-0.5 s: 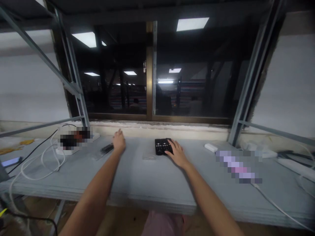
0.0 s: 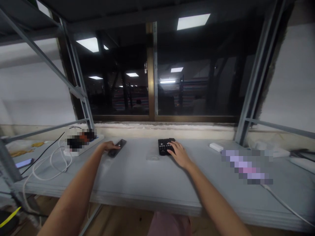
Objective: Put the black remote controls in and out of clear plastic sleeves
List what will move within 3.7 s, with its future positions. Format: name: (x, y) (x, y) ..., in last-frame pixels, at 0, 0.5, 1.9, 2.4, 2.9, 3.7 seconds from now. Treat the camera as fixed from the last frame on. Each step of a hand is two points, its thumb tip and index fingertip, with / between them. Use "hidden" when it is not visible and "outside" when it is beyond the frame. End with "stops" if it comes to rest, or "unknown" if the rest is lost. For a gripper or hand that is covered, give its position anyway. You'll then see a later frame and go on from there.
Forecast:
black remote control: (117, 148) (154, 129) (158, 140) (179, 136) (185, 139) (181, 144)
clear plastic sleeve: (113, 153) (159, 133) (157, 141) (134, 132) (146, 142) (151, 149)
left hand: (121, 147)/(115, 147) (154, 127)/(155, 131) (152, 133)/(154, 136) (129, 132)/(130, 132) (146, 134)/(143, 132) (155, 139)/(153, 140)
right hand: (169, 150)/(168, 144) (169, 147)/(164, 144) (167, 149)/(162, 145) (190, 135)/(189, 134) (187, 136)/(188, 140) (186, 147)/(181, 141)

